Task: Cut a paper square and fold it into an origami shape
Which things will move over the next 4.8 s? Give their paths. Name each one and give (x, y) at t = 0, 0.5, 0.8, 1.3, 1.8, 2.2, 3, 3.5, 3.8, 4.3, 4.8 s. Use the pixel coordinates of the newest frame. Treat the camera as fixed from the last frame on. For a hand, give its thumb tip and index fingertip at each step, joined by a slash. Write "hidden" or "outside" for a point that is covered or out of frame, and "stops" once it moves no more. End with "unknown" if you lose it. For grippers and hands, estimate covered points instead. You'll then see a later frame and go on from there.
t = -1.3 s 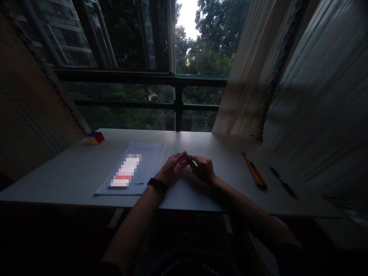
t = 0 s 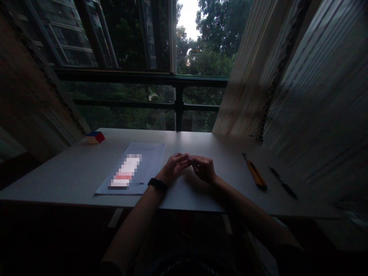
small white folded paper: (191, 159) (191, 157) (191, 159) (187, 167) (186, 170) (185, 168) (186, 166) (191, 163) stops
left hand: (188, 155)/(186, 157) (186, 153)/(186, 155) (187, 152)/(187, 153) (191, 158)/(190, 158) (191, 158)/(189, 160) (189, 156)/(187, 159) (187, 155)/(185, 156) (192, 162)/(189, 163) stops
right hand: (190, 161)/(186, 159) (190, 160)/(186, 156) (190, 160)/(187, 159) (187, 164)/(190, 170) (187, 166)/(191, 171) (187, 166)/(189, 172) (188, 166)/(192, 171) (192, 160)/(194, 165) (192, 159)/(193, 164) (192, 160)/(193, 163) (194, 163)/(193, 166)

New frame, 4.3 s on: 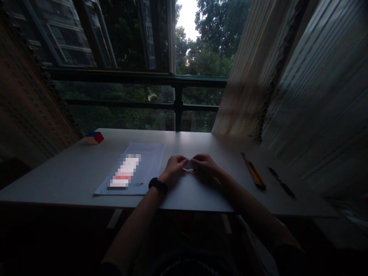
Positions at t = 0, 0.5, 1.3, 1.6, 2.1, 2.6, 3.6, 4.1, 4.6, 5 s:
small white folded paper: (189, 165) (190, 166) (191, 164) (189, 165) (189, 163) (188, 161) (190, 157) (190, 159) (188, 157) (190, 160)
left hand: (191, 160)/(189, 162) (191, 161)/(189, 164) (191, 160)/(188, 162) (190, 160)/(188, 163) (188, 157)/(188, 160) (186, 156)/(185, 159) (189, 159)/(185, 154) (189, 159)/(184, 155) (188, 159)/(185, 155) (190, 160)/(189, 157)
right hand: (192, 160)/(192, 163) (193, 163)/(193, 166) (196, 158)/(194, 160) (191, 160)/(195, 165) (191, 166)/(192, 162) (194, 156)/(193, 162) (196, 155)/(194, 156) (194, 157)/(193, 153) (192, 161)/(191, 150) (197, 160)/(195, 155)

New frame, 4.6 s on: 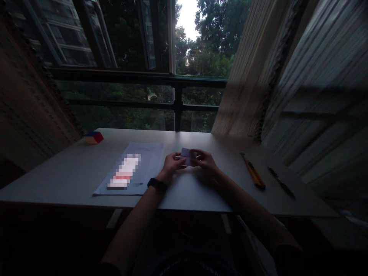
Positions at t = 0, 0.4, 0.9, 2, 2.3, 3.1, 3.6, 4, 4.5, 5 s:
small white folded paper: (187, 157) (190, 160) (192, 157) (191, 159) (190, 159) (188, 164) (188, 155) (188, 155) (194, 152) (196, 153)
left hand: (188, 159)/(184, 155) (190, 160)/(189, 157) (189, 159)/(188, 156) (195, 167)/(193, 162) (194, 167)/(193, 168) (193, 157)/(192, 159) (191, 145)/(189, 147) (187, 145)/(188, 147) (193, 147)/(194, 147) (192, 153)/(189, 150)
right hand: (192, 161)/(191, 150) (196, 160)/(194, 155) (197, 153)/(195, 152) (193, 162)/(195, 165) (193, 161)/(193, 163) (191, 162)/(194, 166) (191, 159)/(193, 163) (197, 154)/(196, 158) (193, 154)/(191, 154) (199, 149)/(199, 144)

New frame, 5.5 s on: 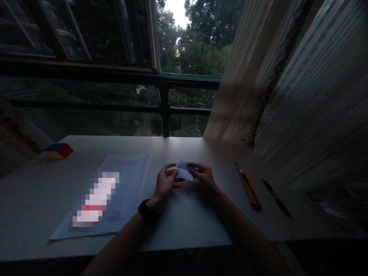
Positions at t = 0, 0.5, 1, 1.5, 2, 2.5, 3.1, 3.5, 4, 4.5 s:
small white folded paper: (185, 170) (183, 171) (185, 169) (189, 172) (185, 181) (190, 179) (194, 180) (194, 180) (191, 186) (188, 195)
left hand: (179, 169)/(176, 165) (176, 168)/(173, 166) (181, 171)/(177, 171) (184, 179)/(182, 169) (180, 170)/(179, 170) (179, 170)/(177, 173) (182, 178)/(184, 173) (177, 173)/(181, 170) (182, 174)/(179, 171) (184, 176)/(181, 175)
right hand: (189, 171)/(188, 166) (189, 167)/(185, 165) (191, 166)/(189, 168) (195, 164)/(195, 165) (185, 181)/(183, 173) (191, 176)/(188, 172) (196, 179)/(189, 171) (197, 178)/(191, 174) (190, 176)/(190, 176) (188, 184)/(190, 184)

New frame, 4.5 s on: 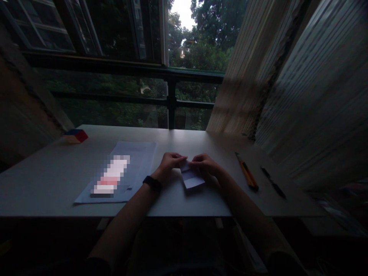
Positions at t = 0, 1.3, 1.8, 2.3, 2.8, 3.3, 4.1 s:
small white folded paper: (191, 175) (192, 163) (188, 163) (188, 163) (188, 162) (187, 162) (195, 166)
left hand: (188, 158)/(185, 158) (185, 153)/(182, 155) (186, 154)/(184, 154) (189, 161)/(187, 161) (187, 159)/(187, 160) (186, 159)/(186, 159) (188, 157)/(185, 150)
right hand: (191, 165)/(193, 166) (192, 157)/(192, 161) (192, 163)/(189, 160) (196, 153)/(196, 157) (198, 152)/(196, 154) (197, 152)/(195, 155) (193, 158)/(191, 161)

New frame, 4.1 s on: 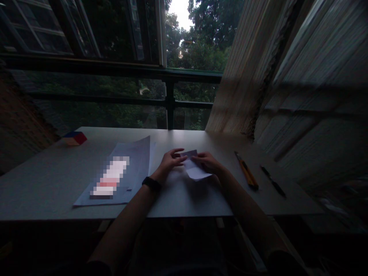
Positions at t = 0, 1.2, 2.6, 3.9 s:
small white folded paper: (194, 166) (196, 167) (190, 157) (186, 168)
left hand: (187, 158)/(185, 150) (188, 162)/(188, 162) (187, 157)/(186, 157) (187, 161)/(187, 160)
right hand: (192, 158)/(190, 161) (197, 163)/(193, 159) (195, 154)/(193, 151) (199, 162)/(194, 159)

